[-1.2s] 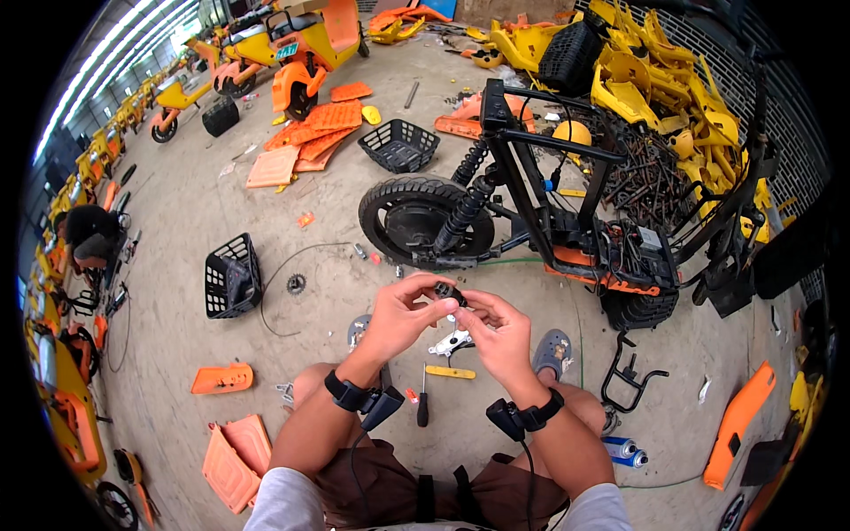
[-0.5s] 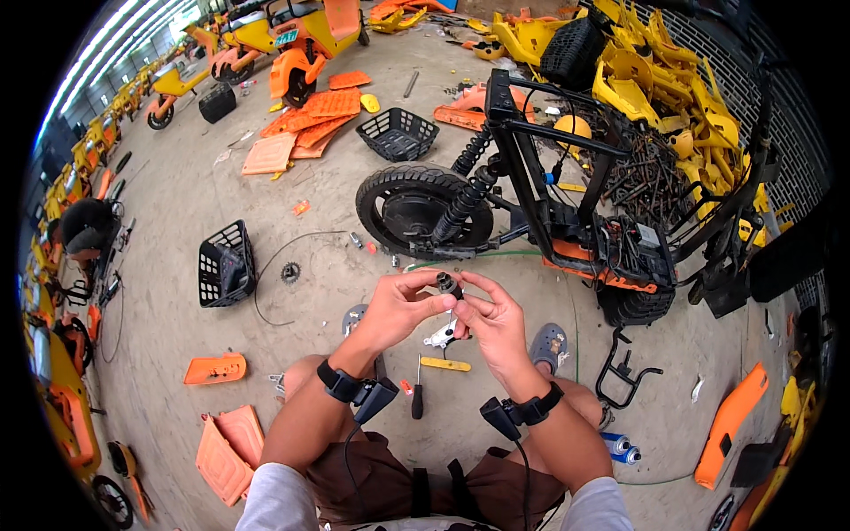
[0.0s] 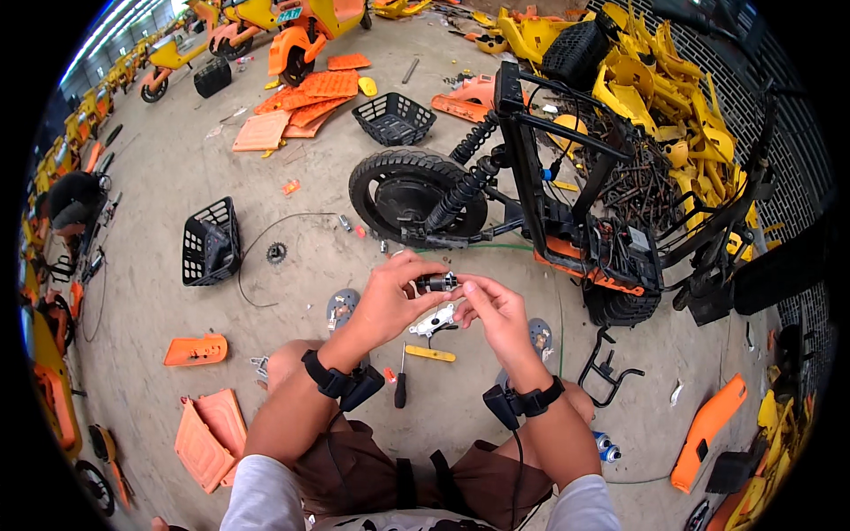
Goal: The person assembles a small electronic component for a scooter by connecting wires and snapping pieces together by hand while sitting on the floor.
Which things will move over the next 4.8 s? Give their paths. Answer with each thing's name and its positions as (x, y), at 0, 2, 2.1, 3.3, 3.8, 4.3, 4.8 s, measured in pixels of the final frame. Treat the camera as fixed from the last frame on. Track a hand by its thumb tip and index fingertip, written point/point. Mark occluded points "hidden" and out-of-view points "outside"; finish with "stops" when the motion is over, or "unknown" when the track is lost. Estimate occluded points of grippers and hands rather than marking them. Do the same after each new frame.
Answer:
small black cylindrical electronic component: (436, 283) (439, 296) (439, 296) (441, 292) (451, 291) stops
left hand: (446, 297)/(445, 268) (451, 313)/(452, 287) (451, 313)/(452, 287) (453, 304)/(454, 289) (450, 305)/(453, 280) (456, 297)/(451, 289) (457, 292)/(452, 295)
right hand: (468, 286)/(456, 278) (466, 285)/(455, 311) (466, 285)/(456, 311) (469, 285)/(463, 317) stops

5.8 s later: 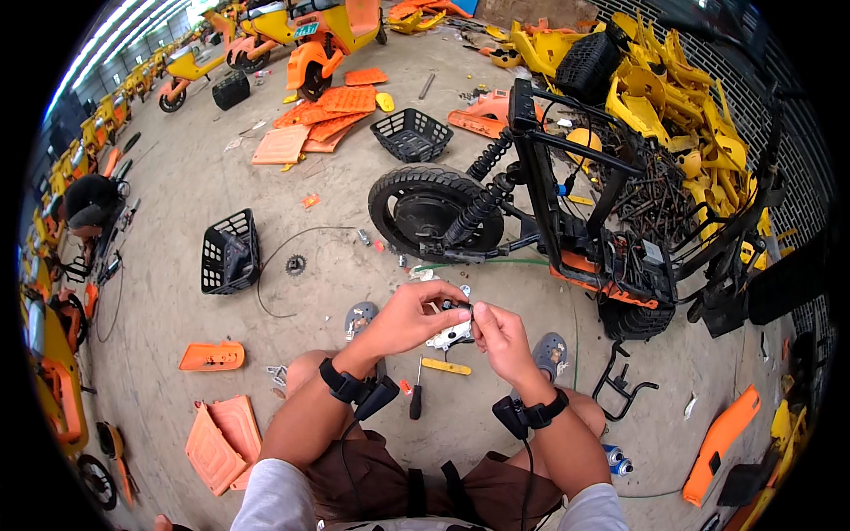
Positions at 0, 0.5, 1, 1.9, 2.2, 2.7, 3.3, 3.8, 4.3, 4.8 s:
small black cylindrical electronic component: (458, 307) (473, 302) (465, 308) (475, 305) (483, 301) (477, 312) (435, 303) (457, 313) (474, 309) (459, 306)
left hand: (463, 316)/(463, 304) (473, 314)/(475, 295) (470, 318)/(468, 304) (483, 316)/(486, 297) (493, 313)/(494, 296) (487, 307)/(482, 303) (443, 314)/(437, 309) (465, 324)/(465, 302) (488, 316)/(487, 299) (468, 313)/(470, 302)
right hand: (481, 303)/(480, 334) (498, 296)/(491, 332) (487, 305)/(483, 335) (502, 296)/(497, 329) (511, 298)/(504, 328) (493, 311)/(492, 325) (455, 313)/(456, 319) (480, 303)/(474, 332) (501, 302)/(493, 332) (486, 300)/(481, 330)

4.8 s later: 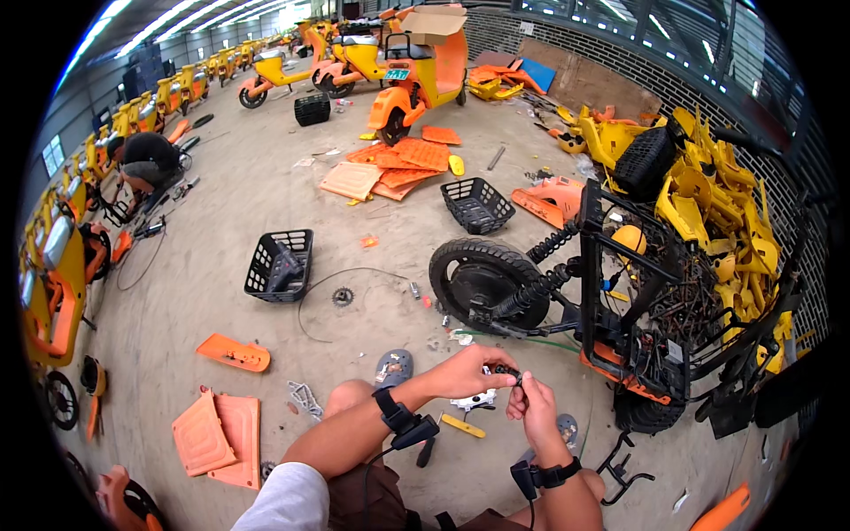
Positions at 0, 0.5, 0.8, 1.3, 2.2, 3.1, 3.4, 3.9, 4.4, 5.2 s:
small black cylindrical electronic component: (506, 372) (492, 371) (496, 370) (532, 390) (516, 372) (539, 382) (540, 385) (512, 373) (513, 373) (528, 381)
left hand: (515, 379)/(516, 371) (493, 380)/(496, 364) (503, 377)/(499, 372) (536, 383)/(523, 387) (520, 385)/(524, 368) (539, 362)/(526, 379) (539, 369)/(536, 379) (502, 360)/(508, 367) (502, 356)/(510, 361) (520, 363)/(523, 365)
right hand: (529, 372)/(519, 396) (513, 366)/(505, 393) (519, 371)/(509, 393) (547, 380)/(536, 399) (538, 360)/(517, 377) (530, 387)/(540, 372) (532, 389)/(546, 374) (502, 380)/(515, 365) (504, 382)/(514, 367) (520, 387)/(534, 374)

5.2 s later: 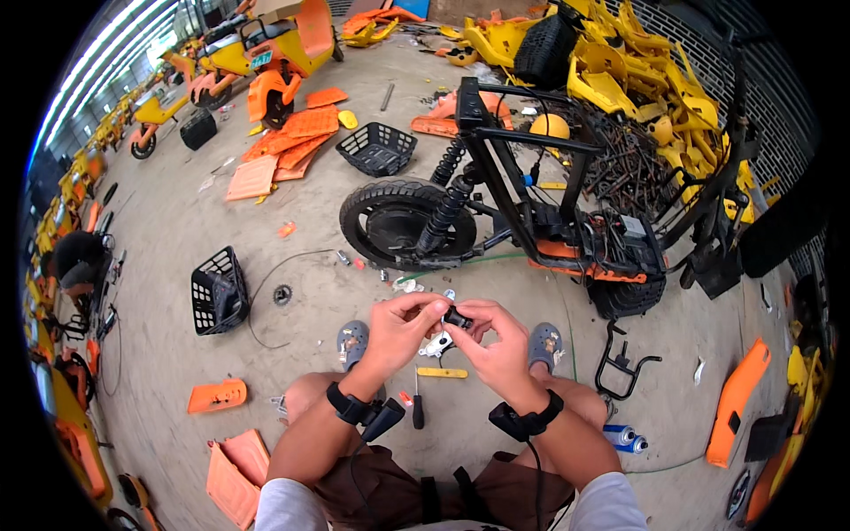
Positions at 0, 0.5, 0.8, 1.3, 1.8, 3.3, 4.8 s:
small black cylindrical electronic component: (457, 319) (444, 318) (442, 323) (465, 325) (470, 329) (475, 320) hidden
left hand: (440, 302)/(447, 303) (435, 299)/(437, 308) (429, 316)/(435, 326) (451, 318)/(449, 346) (454, 307)/(446, 352) (463, 302)/(451, 331) (447, 308)/(447, 321)
right hand: (451, 328)/(460, 309) (441, 325)/(446, 309) (442, 320)/(437, 314) (452, 324)/(453, 318) (451, 332)/(459, 317) (460, 321)/(463, 308) (439, 326)/(440, 301)

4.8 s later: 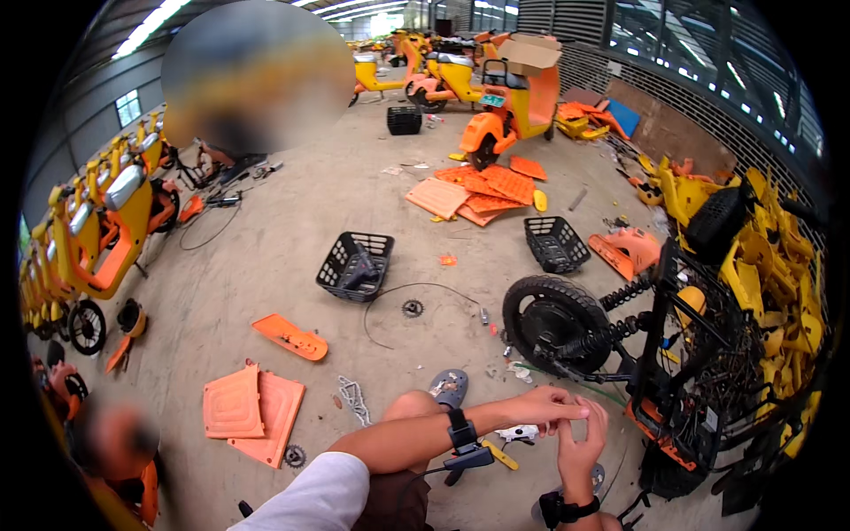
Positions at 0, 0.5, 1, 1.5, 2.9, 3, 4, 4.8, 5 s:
left hand: (584, 409)/(569, 418) (597, 408)/(574, 435) (531, 422)/(509, 409) (506, 431)/(485, 419) (161, 239)/(168, 248) (152, 221)/(157, 230) (237, 18)/(231, 24) (453, 25)/(456, 22) (495, 40)/(502, 39)
right hand: (563, 418)/(578, 401) (575, 423)/(587, 410) (534, 451)/(541, 452) (469, 502)/(480, 508) (649, 296)/(655, 306) (655, 303)/(660, 313) (733, 190)/(741, 200) (526, 126)/(539, 126) (489, 132)/(498, 137)

